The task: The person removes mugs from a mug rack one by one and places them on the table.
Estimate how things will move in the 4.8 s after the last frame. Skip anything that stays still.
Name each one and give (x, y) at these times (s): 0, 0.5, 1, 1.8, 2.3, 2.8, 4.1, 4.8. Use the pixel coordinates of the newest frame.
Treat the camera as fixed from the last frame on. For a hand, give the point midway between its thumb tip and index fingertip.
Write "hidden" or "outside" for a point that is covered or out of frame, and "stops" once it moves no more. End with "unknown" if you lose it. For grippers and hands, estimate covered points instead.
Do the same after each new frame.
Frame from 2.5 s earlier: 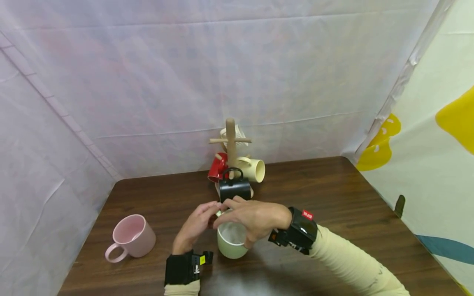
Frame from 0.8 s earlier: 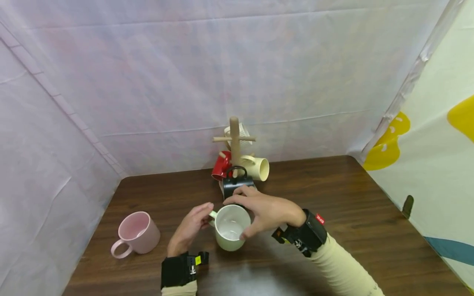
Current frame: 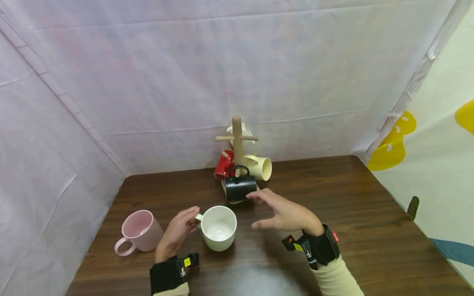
pale green mug: (218, 228) (213, 226) (206, 223) (197, 221) (194, 221) (195, 222) (193, 223) (191, 226)
left hand: (197, 213) (191, 214) (183, 213) (174, 214) (172, 214) (172, 214) (171, 222) (169, 230)

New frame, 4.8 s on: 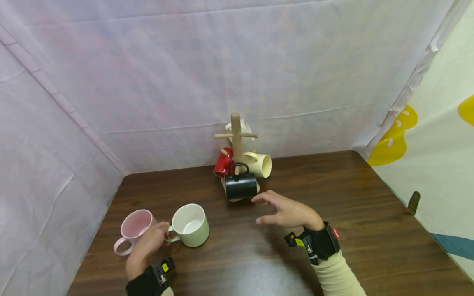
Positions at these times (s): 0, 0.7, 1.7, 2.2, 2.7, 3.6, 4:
left hand: (169, 229) (168, 225) (171, 209) (188, 206) (206, 206) (229, 210) (234, 211)
right hand: (252, 210) (254, 210) (257, 203) (260, 197) (260, 194) (254, 187) (249, 182)

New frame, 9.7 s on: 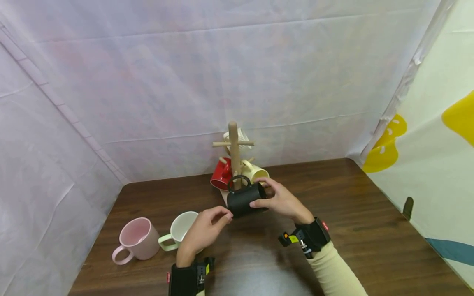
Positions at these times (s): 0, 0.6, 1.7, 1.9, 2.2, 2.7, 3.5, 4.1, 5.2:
black mug: (246, 200) (251, 204) (261, 210) (262, 211) (264, 213) (266, 216) (265, 221) (264, 225) (263, 229)
left hand: (231, 216) (229, 214) (233, 198) (237, 197) (241, 195) (245, 195) (252, 200) (251, 207) (246, 212)
right hand: (250, 193) (256, 195) (263, 201) (264, 202) (265, 203) (266, 206) (265, 211) (260, 216) (258, 219)

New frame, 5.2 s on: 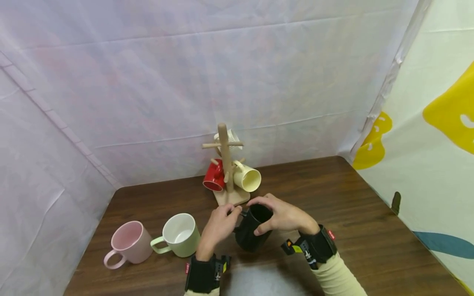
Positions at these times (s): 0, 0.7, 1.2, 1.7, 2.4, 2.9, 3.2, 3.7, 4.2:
black mug: (253, 228) (252, 227) (252, 225) (250, 222) (242, 222) (238, 222) stops
left hand: (237, 212) (233, 214) (231, 214) (227, 215) (221, 215) (217, 216) stops

